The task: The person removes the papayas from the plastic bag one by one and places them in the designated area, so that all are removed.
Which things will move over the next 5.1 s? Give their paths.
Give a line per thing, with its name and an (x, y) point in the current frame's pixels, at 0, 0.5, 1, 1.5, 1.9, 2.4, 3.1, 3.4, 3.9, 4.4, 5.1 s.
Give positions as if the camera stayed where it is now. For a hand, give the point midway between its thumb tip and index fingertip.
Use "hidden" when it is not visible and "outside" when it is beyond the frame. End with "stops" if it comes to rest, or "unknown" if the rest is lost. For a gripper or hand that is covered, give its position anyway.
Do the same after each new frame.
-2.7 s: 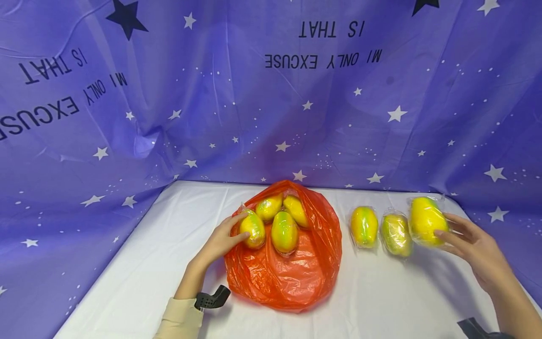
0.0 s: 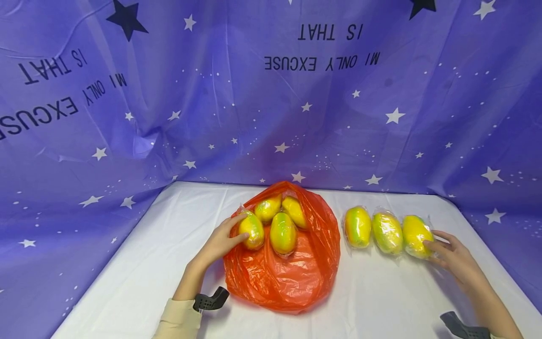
right hand: (428, 239) (433, 238) (433, 236) (431, 234) (423, 231) (404, 229) (356, 228) (339, 231) (309, 231) (293, 228) (287, 233)

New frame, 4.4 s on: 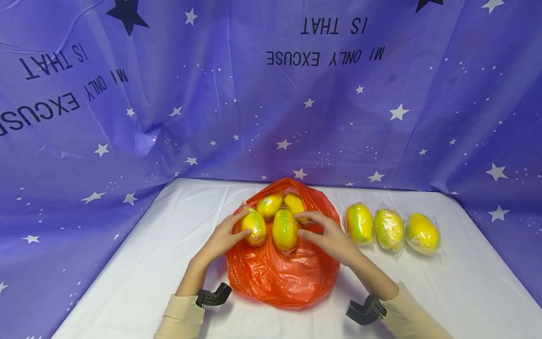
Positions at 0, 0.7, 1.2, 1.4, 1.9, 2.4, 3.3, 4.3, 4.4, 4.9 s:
plastic-wrapped yellow papaya: (285, 230) (285, 230) (285, 230) (286, 229) (287, 229) (287, 228) (292, 234) (325, 238) (329, 238) (350, 236)
right hand: (295, 225) (289, 230) (286, 232) (287, 232) (290, 233) (293, 232) (300, 238) (337, 247) (342, 247) (366, 249)

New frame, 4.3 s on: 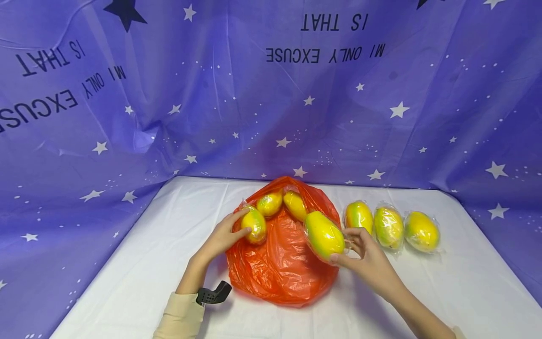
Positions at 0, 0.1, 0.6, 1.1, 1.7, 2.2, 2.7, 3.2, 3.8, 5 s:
plastic-wrapped yellow papaya: (324, 236) (328, 236) (349, 235) (356, 241) (354, 251) stops
right hand: (337, 245) (342, 245) (365, 247) (371, 254) (368, 261) (368, 264) (369, 262) (371, 249) (361, 237) (298, 232)

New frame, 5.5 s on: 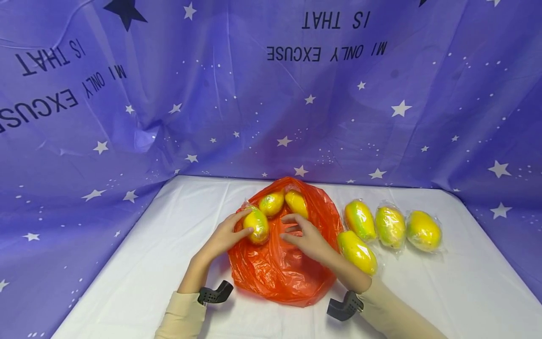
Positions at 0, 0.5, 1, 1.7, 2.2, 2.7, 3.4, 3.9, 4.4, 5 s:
plastic-wrapped yellow papaya: (256, 225) (256, 225) (256, 224) (255, 225) (258, 226) (261, 228) (272, 234) (279, 237) (289, 240) (309, 237)
left hand: (251, 220) (251, 220) (249, 220) (237, 222) (238, 224) stops
right hand: (279, 229) (265, 226) (257, 221) (256, 223) (261, 225) (264, 228) (275, 234) (284, 239) (295, 244) (315, 241)

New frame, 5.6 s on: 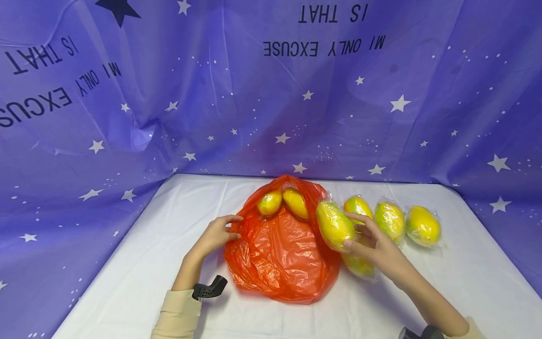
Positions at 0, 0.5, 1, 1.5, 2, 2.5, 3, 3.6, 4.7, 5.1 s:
plastic-wrapped yellow papaya: (335, 226) (356, 227) (378, 230) (392, 238) (397, 245) (393, 250) (391, 253) stops
right hand: (345, 230) (365, 230) (389, 233) (404, 239) (410, 245) (406, 250) (403, 254) (399, 257) (397, 253) (398, 252)

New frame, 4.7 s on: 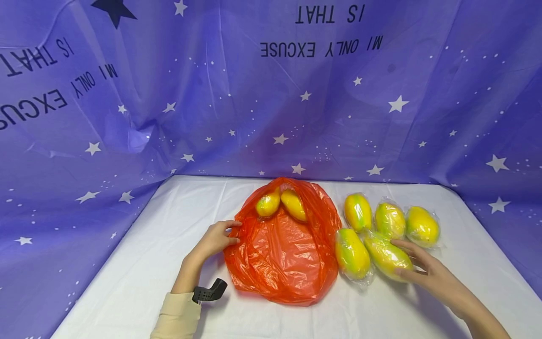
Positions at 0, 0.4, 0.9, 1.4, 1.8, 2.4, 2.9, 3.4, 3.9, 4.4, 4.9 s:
right hand: (395, 254) (396, 253) (397, 250) (394, 244) (378, 232) (336, 218) (301, 227) (300, 218) (297, 207) stops

